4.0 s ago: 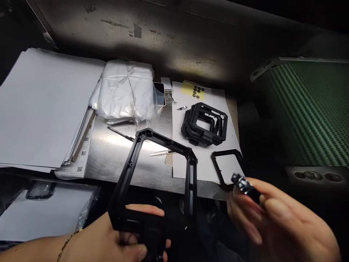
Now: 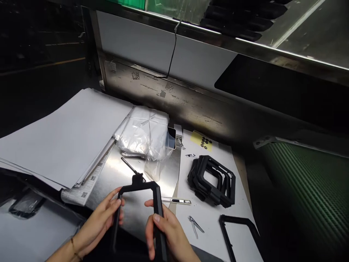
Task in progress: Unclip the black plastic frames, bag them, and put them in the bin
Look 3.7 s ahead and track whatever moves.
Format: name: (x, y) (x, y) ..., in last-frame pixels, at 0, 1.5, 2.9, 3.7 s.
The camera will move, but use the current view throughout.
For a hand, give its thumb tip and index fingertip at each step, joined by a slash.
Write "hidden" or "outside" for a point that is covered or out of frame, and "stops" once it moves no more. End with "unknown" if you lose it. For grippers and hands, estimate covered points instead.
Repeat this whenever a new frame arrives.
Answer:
black plastic frame: (139, 218) outside outside outside
clear plastic bag: (155, 159) (156, 226) outside outside
left hand: (120, 201)/(122, 194) (107, 231)/(110, 222) outside outside
right hand: (157, 204)/(147, 203) (175, 205)/(177, 216) outside outside

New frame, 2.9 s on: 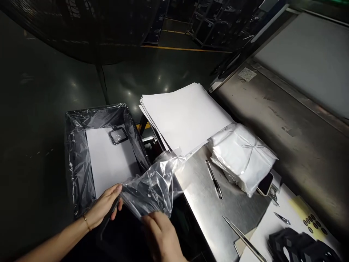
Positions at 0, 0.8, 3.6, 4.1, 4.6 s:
black plastic frame: (128, 215) (128, 197) hidden hidden hidden
black plastic frame: (303, 251) (303, 251) (303, 251) outside (243, 240)
clear plastic bag: (153, 189) (128, 193) hidden hidden hidden
left hand: (125, 186)/(127, 193) (110, 189)/(105, 206) unknown
right hand: (141, 231)/(135, 225) (155, 178)/(146, 176) (235, 218)/(229, 217) outside outside

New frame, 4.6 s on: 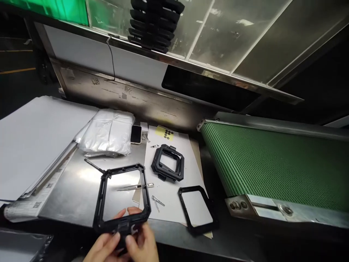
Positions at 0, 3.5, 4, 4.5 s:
black plastic frame: (122, 198) (76, 182) (71, 181) (73, 178)
metal nail clipper: (158, 202) hidden hidden (114, 204)
left hand: (119, 227)/(127, 215) (71, 257)/(90, 216) (67, 253)/(90, 215) (71, 248)/(88, 211)

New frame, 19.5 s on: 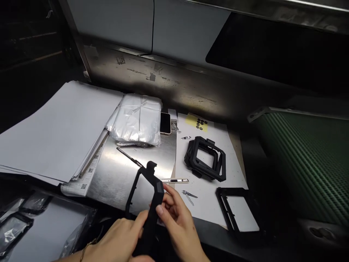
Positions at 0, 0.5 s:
black plastic frame: (145, 204) (109, 206)
left hand: outside/(153, 222) (101, 184)/(101, 196)
right hand: (161, 208)/(161, 184) (138, 150)/(139, 151)

